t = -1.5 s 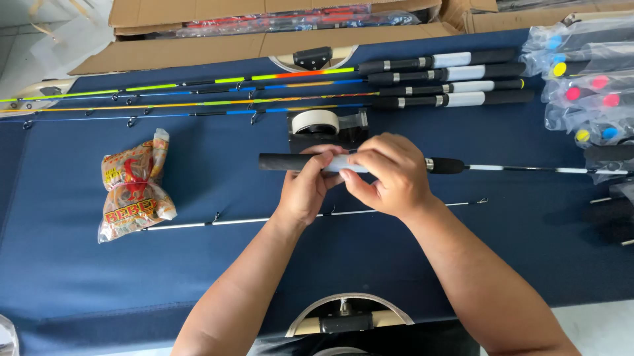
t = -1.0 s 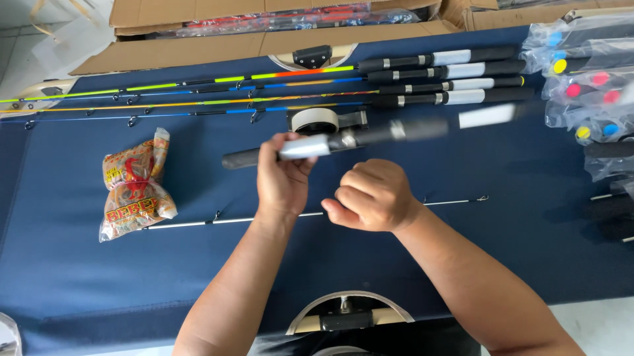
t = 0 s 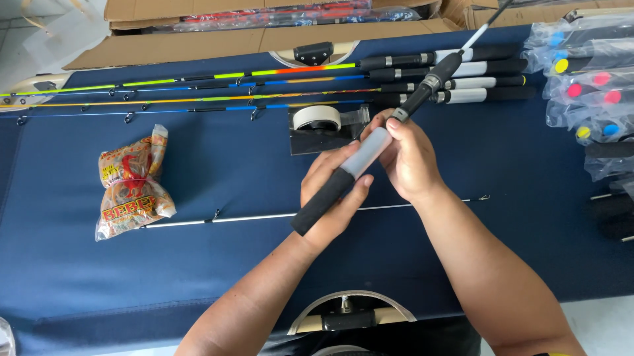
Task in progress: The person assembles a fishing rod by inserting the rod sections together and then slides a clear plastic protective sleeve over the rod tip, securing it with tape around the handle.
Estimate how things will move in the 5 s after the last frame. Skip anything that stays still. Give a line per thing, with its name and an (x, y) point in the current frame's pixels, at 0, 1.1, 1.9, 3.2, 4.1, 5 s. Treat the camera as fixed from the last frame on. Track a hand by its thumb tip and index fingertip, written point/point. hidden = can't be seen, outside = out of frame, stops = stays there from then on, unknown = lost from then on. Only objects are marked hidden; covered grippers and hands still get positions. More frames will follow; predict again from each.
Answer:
black and white rod handle section: (474, 38) (260, 134) (296, 160) (428, 128) (457, 132) (459, 131)
thin white rod tip section: (292, 215) (292, 215) (292, 215) (292, 215) (306, 212) (269, 199)
left hand: (370, 178)/(358, 144) (278, 133)/(291, 122) (323, 148)/(328, 134) (298, 142)/(322, 143) (356, 210)/(354, 205) (313, 190)/(320, 180)
right hand: (395, 120)/(378, 126) (374, 199)/(364, 215) (349, 143)/(336, 125) (428, 110)/(404, 125) (372, 131)/(363, 140) (375, 128)/(366, 139)

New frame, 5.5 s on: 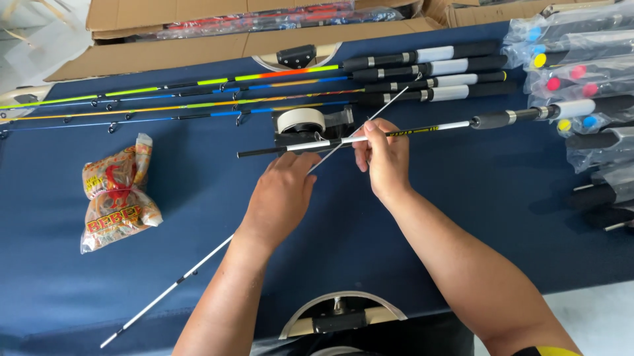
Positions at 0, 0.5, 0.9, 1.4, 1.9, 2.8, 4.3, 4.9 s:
black and white rod handle section: (450, 126) (445, 127) (446, 126) (450, 123) (457, 122) (427, 142) (449, 129) (445, 131)
thin white rod tip section: (274, 201) (279, 190) (287, 193) (298, 168) (295, 136) (211, 113) (178, 137) (170, 169)
left hand: (313, 177)/(317, 160) (314, 160)/(320, 141) (327, 181)/(306, 177) (301, 170)/(308, 185) (299, 121)/(316, 105) (211, 113)/(222, 113) (300, 144)/(253, 123) (302, 146)/(305, 141)
right hand: (369, 123)/(358, 141) (362, 125)/(346, 130) (365, 122)/(347, 127) (367, 117)/(348, 111) (370, 120)/(355, 130) (340, 154)/(316, 169) (363, 135)/(351, 154) (359, 137)/(343, 141)

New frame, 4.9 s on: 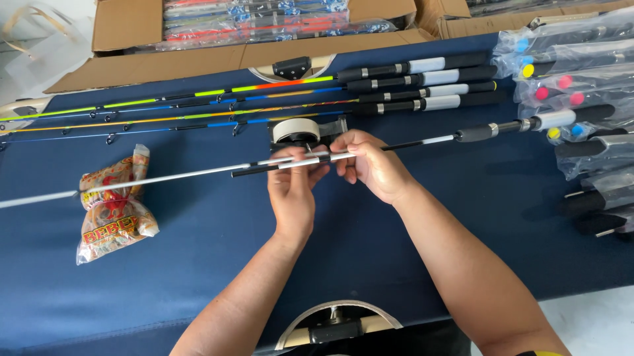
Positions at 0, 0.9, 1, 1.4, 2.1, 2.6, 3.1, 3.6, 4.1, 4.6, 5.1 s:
black and white rod handle section: (437, 139) (443, 134) (444, 133) (449, 127) (475, 106) (478, 105) (481, 105) (483, 106) (494, 101) stops
thin white rod tip section: (168, 178) (161, 188) (161, 187) (157, 194) (129, 200) (125, 194) (125, 195) (121, 194) (124, 189) (131, 178) (130, 187)
left hand: (298, 155)/(301, 150) (291, 160)/(254, 141) (289, 156)/(255, 140) (282, 156)/(254, 144) (279, 155)/(255, 140) (284, 151)/(240, 140) (287, 152)/(237, 139) (282, 152)/(237, 137) (284, 151)/(242, 136) (287, 153)/(270, 136) (289, 152)/(277, 143)
right hand: (354, 145)/(338, 150) (343, 151)/(343, 146) (346, 147)/(343, 143) (350, 136)/(338, 137) (392, 118)/(381, 123) (394, 116)/(384, 120) (362, 126)/(350, 136) (352, 134)/(346, 135) (369, 130)/(363, 130) (375, 129)/(369, 129) (375, 128)/(369, 128)

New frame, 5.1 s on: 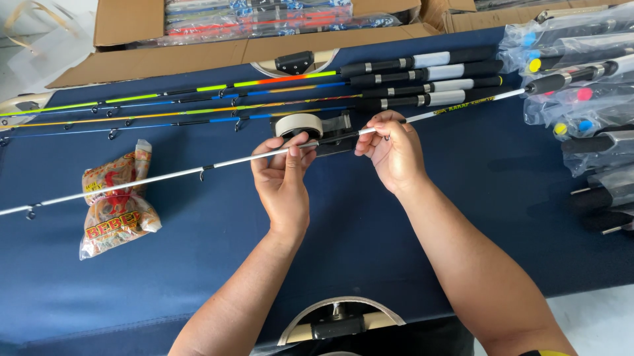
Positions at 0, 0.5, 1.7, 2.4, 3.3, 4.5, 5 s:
black and white rod handle section: (507, 95) (502, 95) (505, 120) (511, 115) (505, 117) (496, 130) (495, 132)
thin white rod tip section: (131, 184) (139, 189) (132, 177) (137, 168) (143, 166) (159, 190) (158, 193)
left hand: (292, 149)/(280, 139) (295, 148)/(293, 141) (300, 148)/(308, 140) (236, 148)/(246, 128) (235, 147)/(260, 145) (210, 163)/(243, 176) (212, 164)/(244, 177)
right hand: (380, 124)/(374, 124) (375, 124)/(368, 126) (367, 125)/(352, 139) (371, 115)/(367, 135) (327, 188)/(343, 192) (334, 165)/(346, 164) (329, 168)/(337, 163)

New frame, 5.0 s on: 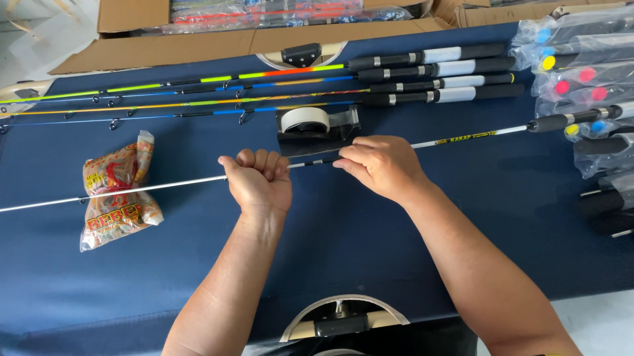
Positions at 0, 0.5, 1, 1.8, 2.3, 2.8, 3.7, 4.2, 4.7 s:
black and white rod handle section: (509, 131) (514, 130) (511, 133) (508, 138) (503, 139) (507, 132) (491, 129) (475, 127) (458, 126)
thin white rod tip section: (161, 186) (161, 185) (160, 190) (156, 192) (152, 197) (159, 197) (143, 181) (113, 177) (96, 168)
left hand: (216, 157)/(249, 171) (222, 155)/(254, 173) (230, 155)/(263, 176) (241, 154)/(274, 177) (245, 155)/(276, 180) (250, 151)/(281, 170) (247, 140)/(269, 155) (316, 148)/(324, 137) (294, 139)/(309, 135)
right hand: (337, 164)/(344, 159) (336, 166)/(344, 160) (330, 171)/(339, 166) (327, 177)/(335, 171) (321, 181)/(326, 175) (334, 178)/(333, 155) (379, 149)/(378, 147) (359, 148)/(360, 142) (368, 138)/(365, 132)

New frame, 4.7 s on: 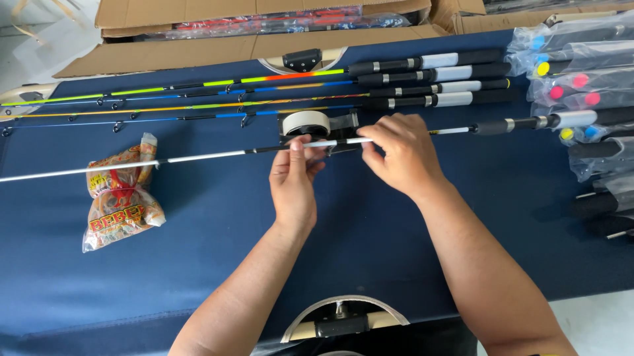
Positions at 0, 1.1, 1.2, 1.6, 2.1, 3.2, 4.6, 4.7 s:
black and white rod handle section: (453, 131) (427, 130) (426, 129) (439, 121) (411, 87) (385, 81) (378, 81) (378, 81)
thin white rod tip section: (99, 169) (79, 158) (78, 158) (62, 154) (56, 108) (73, 93) (141, 97) (141, 97)
left hand: (294, 143)/(308, 138) (258, 139)/(275, 138) (253, 139)/(271, 138) (231, 135)/(249, 136) (218, 100)/(222, 106) (230, 102)/(228, 97) (383, 191)/(391, 159) (382, 186)/(387, 155)
right hand: (366, 142)/(363, 136) (385, 137)/(378, 130) (382, 136)/(381, 132) (387, 129)/(389, 118) (389, 96)/(375, 82) (375, 97)/(357, 79) (391, 182)/(395, 146) (393, 178)/(398, 142)

